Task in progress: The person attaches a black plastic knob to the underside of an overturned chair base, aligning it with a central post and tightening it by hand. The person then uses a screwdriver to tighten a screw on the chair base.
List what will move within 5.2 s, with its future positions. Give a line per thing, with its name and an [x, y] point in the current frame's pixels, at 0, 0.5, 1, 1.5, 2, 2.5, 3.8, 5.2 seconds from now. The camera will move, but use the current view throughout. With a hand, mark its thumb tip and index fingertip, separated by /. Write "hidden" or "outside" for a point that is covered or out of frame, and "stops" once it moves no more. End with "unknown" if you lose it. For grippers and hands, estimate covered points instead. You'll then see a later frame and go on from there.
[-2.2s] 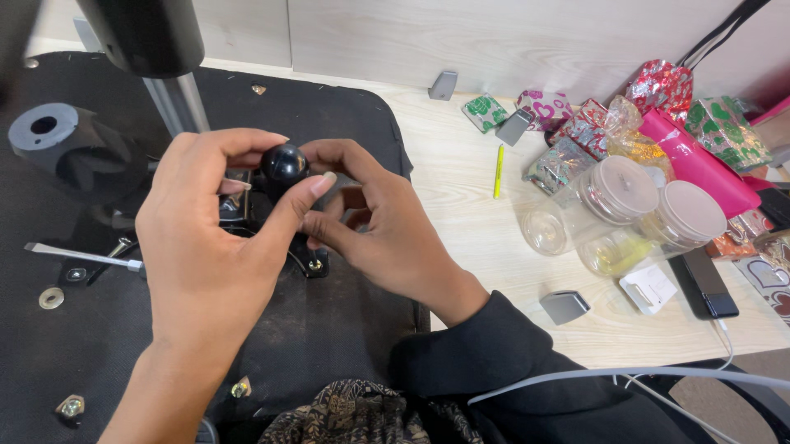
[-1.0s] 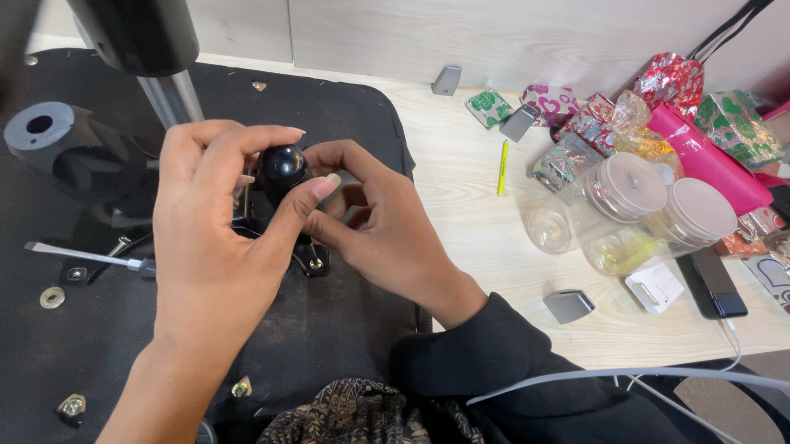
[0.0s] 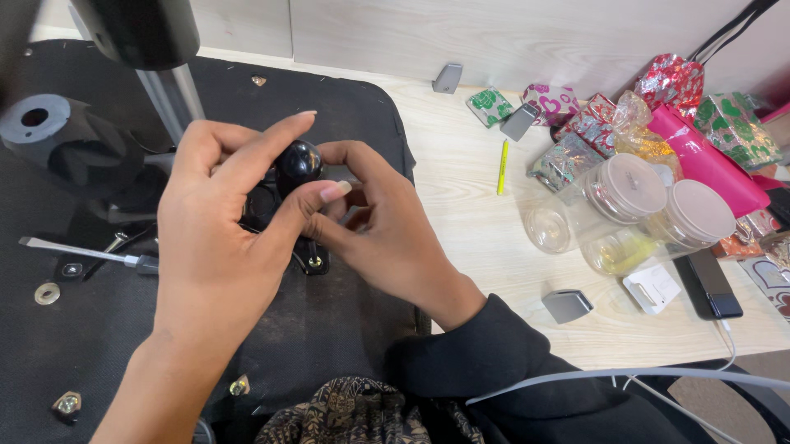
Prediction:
large black-handled screwdriver: [300, 176] [293, 177] [287, 175] [287, 170] [292, 177] [298, 182] [367, 217] [359, 339]
left hand: [337, 194]/[304, 123] [324, 189]/[304, 134] [312, 178]/[280, 111] [315, 178]/[284, 119] [328, 193]/[294, 135] [336, 191]/[294, 150] [316, 250]/[305, 196] unknown
right hand: [300, 212]/[311, 167] [297, 214]/[307, 170] [304, 214]/[294, 148] [294, 225]/[295, 158] [295, 216]/[309, 173] [284, 220]/[316, 171] [331, 231]/[339, 222] [374, 349]/[360, 303]

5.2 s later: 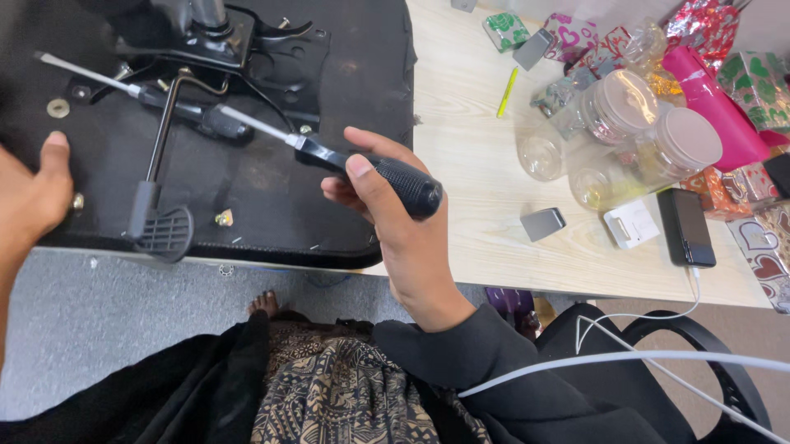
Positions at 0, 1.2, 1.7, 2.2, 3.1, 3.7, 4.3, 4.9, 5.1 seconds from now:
large black-handled screwdriver: [346, 164] [266, 146] [222, 150] [164, 136] [123, 132] [147, 137] [159, 133] stops
overturned black office chair: hidden [195, 75] [215, 126] [193, 115] [101, 77] stops
small metal screw: [122, 73] [122, 73] [122, 73] [122, 73] [122, 73] [122, 73] [172, 143] [106, 123] [99, 120]
right hand: [359, 166]/[350, 137] [280, 143]/[278, 132] [209, 129]/[226, 140] [138, 113]/[154, 127] [94, 119]/[122, 128] [110, 123]/[136, 135] [120, 118]/[142, 129] [121, 120]/[148, 137] [120, 117]/[154, 128]

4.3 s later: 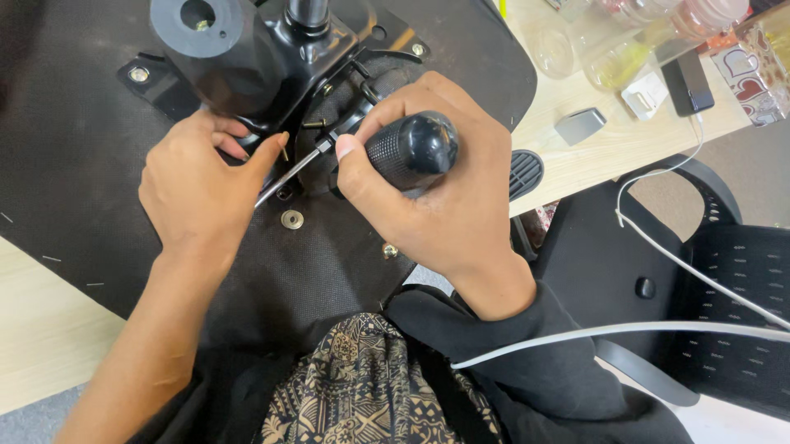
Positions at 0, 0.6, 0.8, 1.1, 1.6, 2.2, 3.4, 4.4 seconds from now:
large black-handled screwdriver: [395, 153] [394, 155] [393, 155] [387, 143] [385, 144] [383, 125] [367, 103] [298, 75]
small metal screw: [284, 150] [224, 150] [229, 151] [283, 189] [283, 185] hidden [288, 190] [275, 190]
left hand: [281, 139]/[242, 138] [225, 134]/[203, 137] [251, 154]/[226, 146] [282, 191]/[278, 171] [280, 188]/[283, 165] [287, 184]/[291, 165] [288, 195]/[284, 178] [286, 189]/[275, 165]
right hand: [345, 148]/[372, 153] [345, 149]/[376, 160] [339, 146]/[379, 148] [339, 141]/[392, 126] [338, 141]/[388, 132] [333, 136]/[376, 94] [326, 110]/[374, 59] [240, 107]/[309, 59]

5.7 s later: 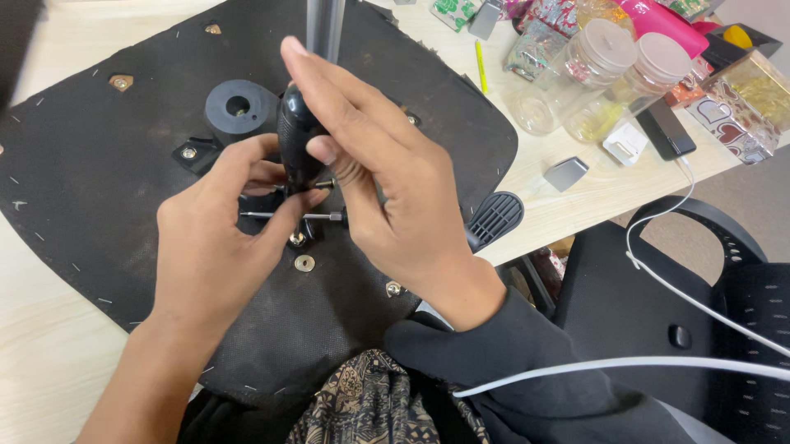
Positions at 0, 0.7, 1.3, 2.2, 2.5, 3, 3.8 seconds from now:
large black-handled screwdriver: [300, 150] [295, 156] [299, 148] [308, 167] [321, 162] [315, 147] [303, 145]
left hand: [309, 193]/[290, 147] [313, 191]/[291, 151] [300, 188]/[287, 149] [317, 202]/[314, 163] [331, 197]/[310, 150] [336, 191]/[307, 127] [323, 176]/[296, 121]
right hand: [301, 140]/[298, 63] [297, 154]/[296, 97] [315, 134]/[308, 91] [316, 165]/[308, 105] [310, 181]/[317, 106] [314, 160]/[332, 94] [325, 155]/[312, 79]

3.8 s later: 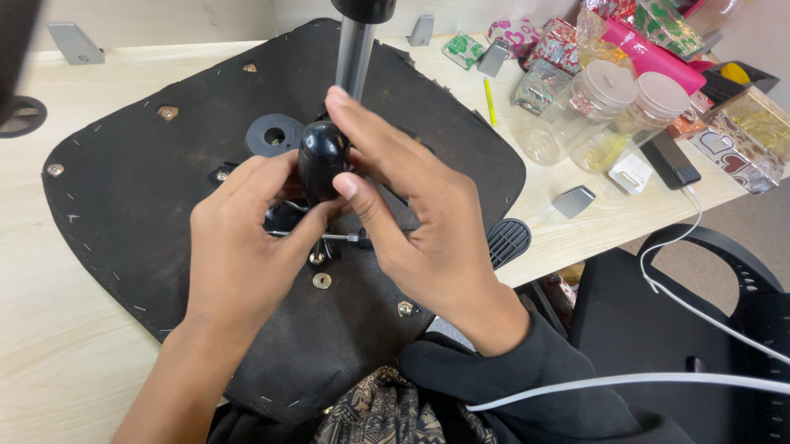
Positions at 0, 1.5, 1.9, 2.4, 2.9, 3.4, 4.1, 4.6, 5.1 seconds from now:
large black-handled screwdriver: [322, 176] [317, 197] [315, 197] [323, 194] [322, 196] [315, 194] [306, 192] [310, 183] [309, 181]
left hand: [339, 203]/[316, 155] [323, 229]/[311, 166] [331, 225]/[310, 175] [333, 228]/[312, 172] [336, 221]/[316, 178] [320, 229]/[299, 170] [318, 214]/[293, 163] [322, 208]/[297, 159] [326, 209]/[307, 160]
right hand: [342, 184]/[332, 121] [333, 206]/[319, 157] [326, 209]/[324, 153] [312, 218]/[342, 163] [307, 210]/[326, 156] [304, 210]/[328, 171] [322, 182]/[296, 143] [313, 188]/[302, 133] [297, 192]/[304, 146]

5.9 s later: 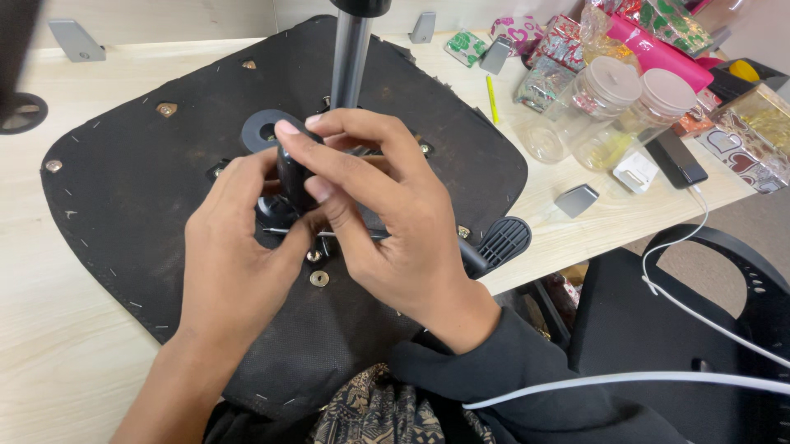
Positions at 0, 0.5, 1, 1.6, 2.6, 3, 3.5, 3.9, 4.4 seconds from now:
large black-handled screwdriver: [298, 180] [307, 185] [311, 193] [314, 193] [293, 195] [293, 197] [288, 196] [296, 196] [284, 179]
left hand: [320, 208]/[298, 159] [319, 216]/[294, 165] [327, 219]/[289, 149] [322, 219]/[290, 180] [310, 220]/[277, 171] [327, 223]/[294, 172] [319, 212]/[265, 173] [310, 219]/[282, 170] [304, 208]/[255, 152]
right hand: [316, 190]/[294, 142] [288, 206]/[295, 136] [324, 186]/[315, 148] [284, 215]/[314, 148] [304, 198]/[288, 142] [278, 219]/[287, 163] [302, 200]/[284, 158] [282, 209]/[287, 156] [289, 193]/[287, 143]

